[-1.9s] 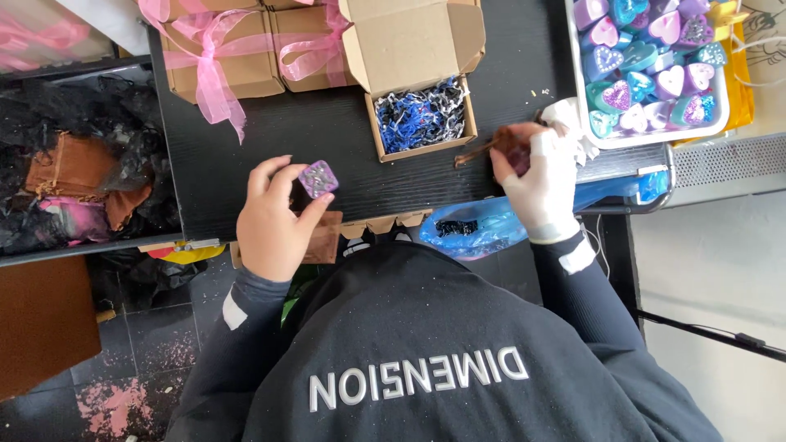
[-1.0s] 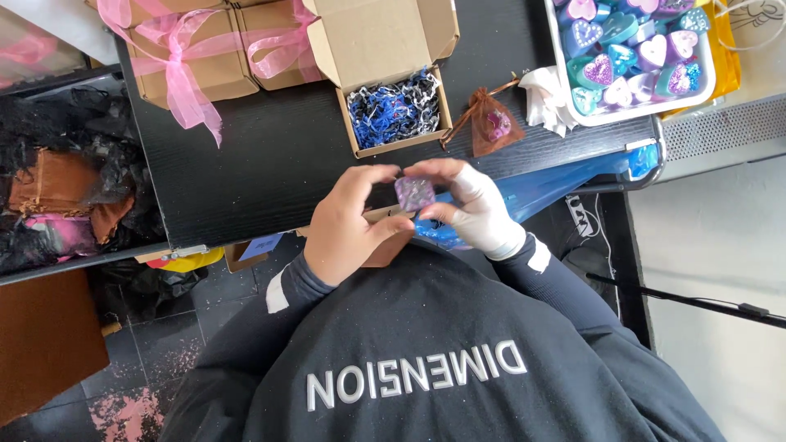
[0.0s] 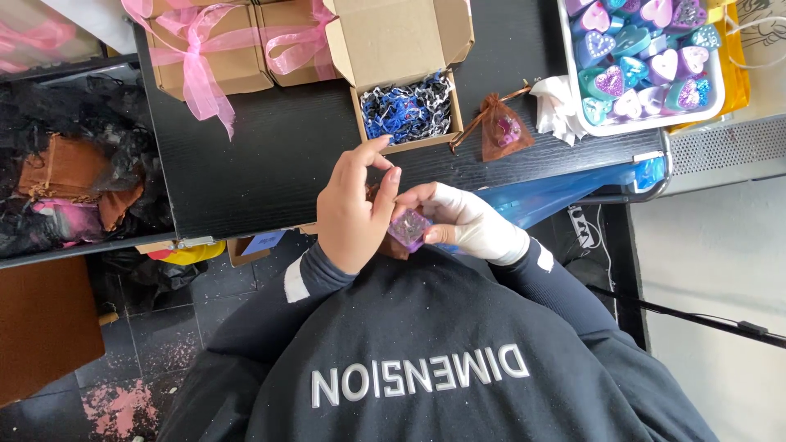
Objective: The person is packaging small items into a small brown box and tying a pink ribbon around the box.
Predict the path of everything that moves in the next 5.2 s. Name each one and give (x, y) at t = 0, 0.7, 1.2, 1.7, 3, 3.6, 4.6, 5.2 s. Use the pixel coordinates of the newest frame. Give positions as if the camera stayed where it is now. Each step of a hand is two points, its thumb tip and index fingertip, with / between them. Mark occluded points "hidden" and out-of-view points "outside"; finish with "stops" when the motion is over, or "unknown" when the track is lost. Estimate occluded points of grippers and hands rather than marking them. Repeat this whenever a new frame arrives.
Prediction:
purple square glitter soap: (410, 228) (443, 216) (432, 212) (427, 196) (425, 204) (436, 194) (438, 193) (422, 187)
brown organza drawstring pouch: (391, 236) (399, 193) (396, 216) (397, 229) (399, 219) (407, 190) (413, 189) (413, 188)
left hand: (397, 171)/(383, 137) (386, 209)/(375, 173) (412, 243)/(381, 179) (413, 244)/(397, 205) (423, 241)/(418, 188) (413, 209)/(419, 159) (426, 213)/(424, 145) (427, 213)/(424, 148)
right hand: (426, 238)/(402, 203) (460, 236)/(449, 210) (454, 233)/(437, 188) (450, 210)/(443, 142) (441, 228)/(454, 159) (439, 218)/(458, 150) (442, 219)/(456, 167) (424, 210)/(435, 156)

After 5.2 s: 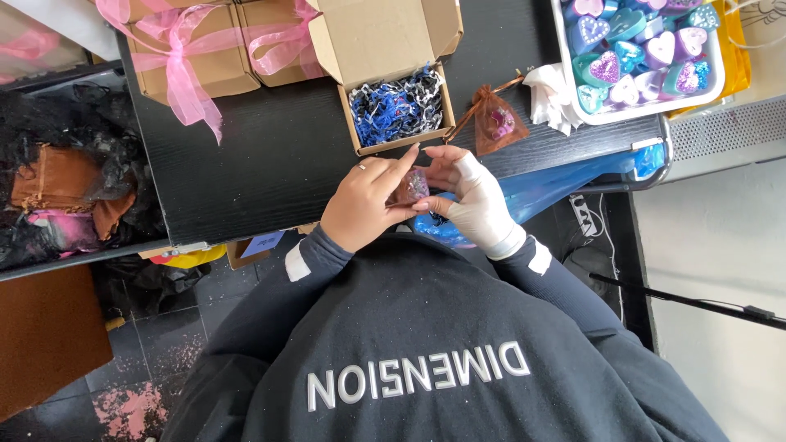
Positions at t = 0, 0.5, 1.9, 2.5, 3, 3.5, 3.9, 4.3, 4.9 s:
purple square glitter soap: (415, 187) (403, 184) (401, 181) (401, 187) (397, 187) (405, 198) (406, 199) (402, 199) (412, 192)
left hand: (421, 213)/(415, 147) (420, 205)/(412, 139) (419, 193)/(405, 130) (421, 194)/(416, 146) (418, 188)/(412, 140) (416, 190)/(404, 140) (412, 178)/(402, 140) (397, 165)/(397, 144) (366, 156)/(356, 156)
right hand: (418, 209)/(428, 154) (400, 211)/(422, 175) (403, 192)/(410, 184) (424, 166)/(424, 166) (442, 158)/(454, 137) (433, 174)/(451, 169) (425, 170)/(438, 163) (431, 174)/(445, 165) (459, 166)/(468, 157)

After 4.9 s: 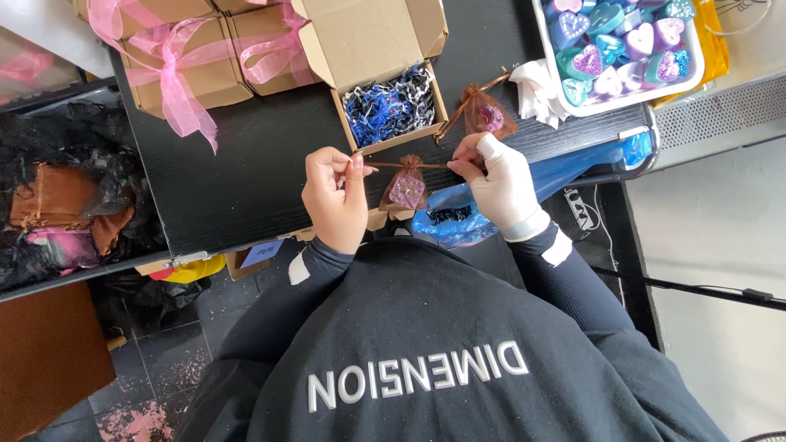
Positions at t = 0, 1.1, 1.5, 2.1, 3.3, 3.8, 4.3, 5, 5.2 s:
purple square glitter soap: (407, 190) (442, 183) (423, 171) (381, 165) (379, 158) stops
brown organza drawstring pouch: (405, 187) (440, 177) (422, 166) (381, 157) stops
small brown cardboard box: (389, 106) (392, 103) (391, 146) stops
left hand: (359, 157)/(350, 158) (374, 157)/(369, 142) (362, 192)/(361, 181) (359, 196)/(354, 186) (365, 195)/(354, 192) (372, 196)/(350, 171) (386, 199)/(351, 172) (384, 198)/(349, 171) (376, 179)/(366, 156)
right hand: (451, 163)/(459, 154) (446, 165)/(462, 139) (425, 152)/(433, 120) (369, 147)/(367, 121) (381, 183)/(370, 134) (379, 189)/(373, 141) (374, 183)/(370, 141) (379, 187)/(377, 133) (429, 162)/(437, 118)

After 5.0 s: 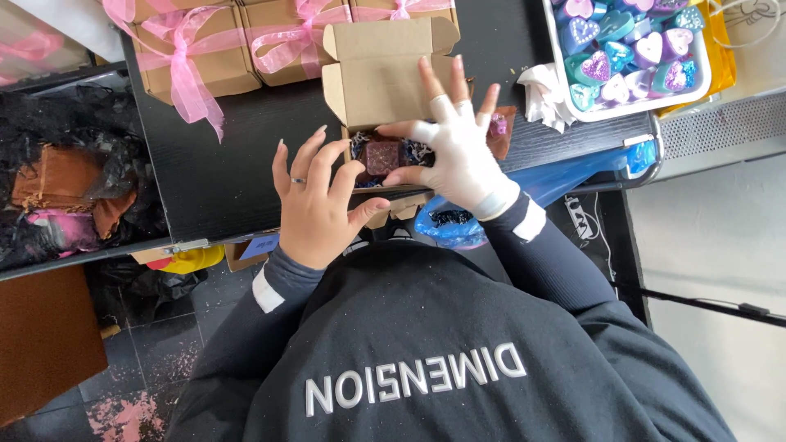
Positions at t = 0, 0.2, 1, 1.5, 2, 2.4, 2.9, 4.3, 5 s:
purple square glitter soap: (382, 157) (387, 159) (406, 161) (404, 159) (399, 161) (398, 160) (392, 163) hidden hidden
brown organza drawstring pouch: (382, 155) (387, 155) (406, 157) (404, 157) (400, 158) (398, 157) (392, 160) hidden hidden
brown organza pouch with heart soap: (500, 129) (500, 129) (523, 144) (511, 149) (505, 141) (498, 136) (457, 136) (419, 156) (434, 163)
left hand: (390, 198)/(356, 170) (383, 179)/(374, 156) (409, 179)/(405, 147) (410, 176)/(404, 145) (410, 176)/(404, 141) (407, 176)/(401, 143) (405, 178)/(399, 145) (403, 182)/(403, 151) (417, 176)/(414, 153)
right hand: (386, 188)/(385, 133) (436, 165)/(446, 121) (482, 170)/(497, 114) (526, 153)/(488, 150) (499, 161)/(496, 143) (487, 165)/(500, 135) (436, 168)/(460, 139) (414, 176)/(420, 163) (437, 155)/(448, 125)

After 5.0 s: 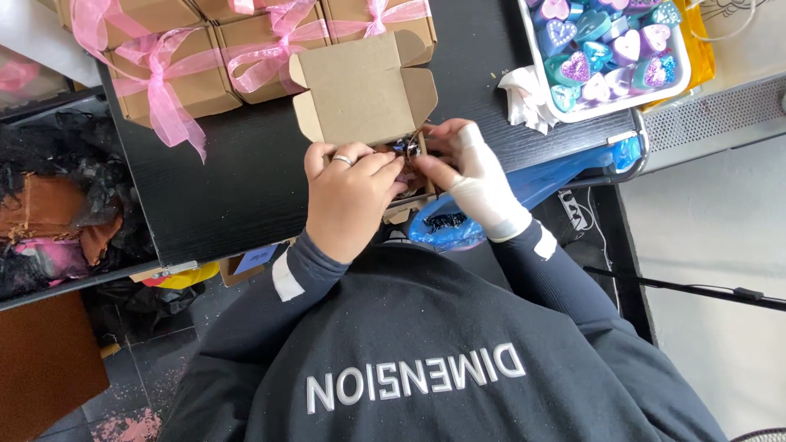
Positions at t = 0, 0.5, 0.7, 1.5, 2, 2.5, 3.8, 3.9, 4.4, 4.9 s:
purple square glitter soap: hidden hidden hidden hidden hidden hidden hidden hidden (395, 172) (369, 175)
brown organza drawstring pouch: hidden hidden hidden hidden hidden hidden hidden hidden (395, 170) (368, 170)
left hand: (403, 184)/(399, 161) (402, 178)/(400, 173) (396, 177)/(399, 177) (399, 182)/(400, 178) (395, 178)/(403, 174) (404, 182)/(406, 173) (407, 174)/(406, 161) (407, 167)/(403, 148) (417, 179)/(383, 154) (370, 174)/(345, 139)
right hand: (422, 161)/(432, 130) (417, 169)/(425, 156) (407, 165)/(414, 159) (423, 139)/(429, 139) (412, 164)/(408, 153) (437, 188)/(448, 166) (424, 208)/(433, 189) (421, 205)/(429, 192) (406, 218)/(425, 198) (471, 147)/(467, 105)

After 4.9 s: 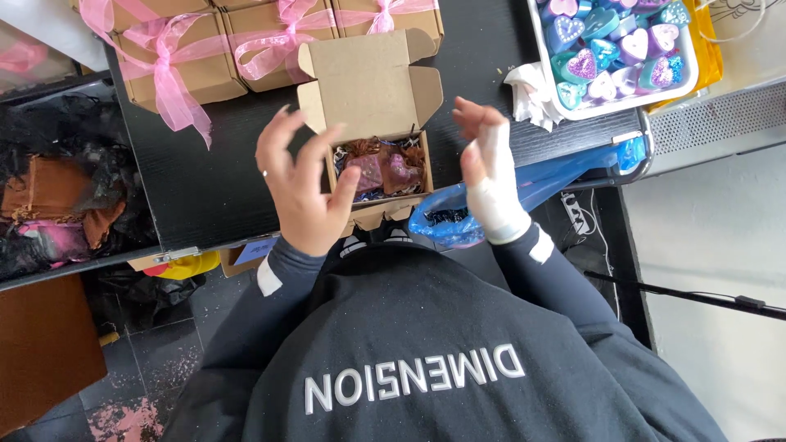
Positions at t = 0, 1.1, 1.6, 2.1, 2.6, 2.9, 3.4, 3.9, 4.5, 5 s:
purple square glitter soap: (365, 172) (365, 192) (368, 201) hidden hidden hidden hidden hidden hidden hidden
brown organza drawstring pouch: (365, 167) (365, 189) (368, 197) hidden hidden hidden hidden hidden hidden hidden
brown organza pouch with heart soap: (402, 169) (410, 187) (415, 197) hidden hidden hidden hidden hidden hidden hidden
small brown cardboard box: (378, 161) (384, 188) (387, 195) (387, 214) (387, 212) (389, 201) (380, 218) (381, 216) (390, 216) (406, 174)
left hand: (366, 171)/(342, 136) (379, 228)/(341, 152) (380, 235)/(340, 152) (375, 257)/(357, 182) (373, 243)/(343, 193) (377, 237)/(310, 164) (358, 249)/(321, 178) (359, 245)/(303, 172) (372, 251)/(351, 236) (393, 216)/(353, 132)
right hand: (467, 146)/(465, 105) (426, 247)/(441, 125) (418, 254)/(443, 136) (415, 252)/(432, 186) (419, 239)/(433, 163) (412, 224)/(458, 126) (430, 244)/(435, 163) (417, 238)/(445, 151) (423, 238)/(437, 207) (449, 193)/(449, 187)

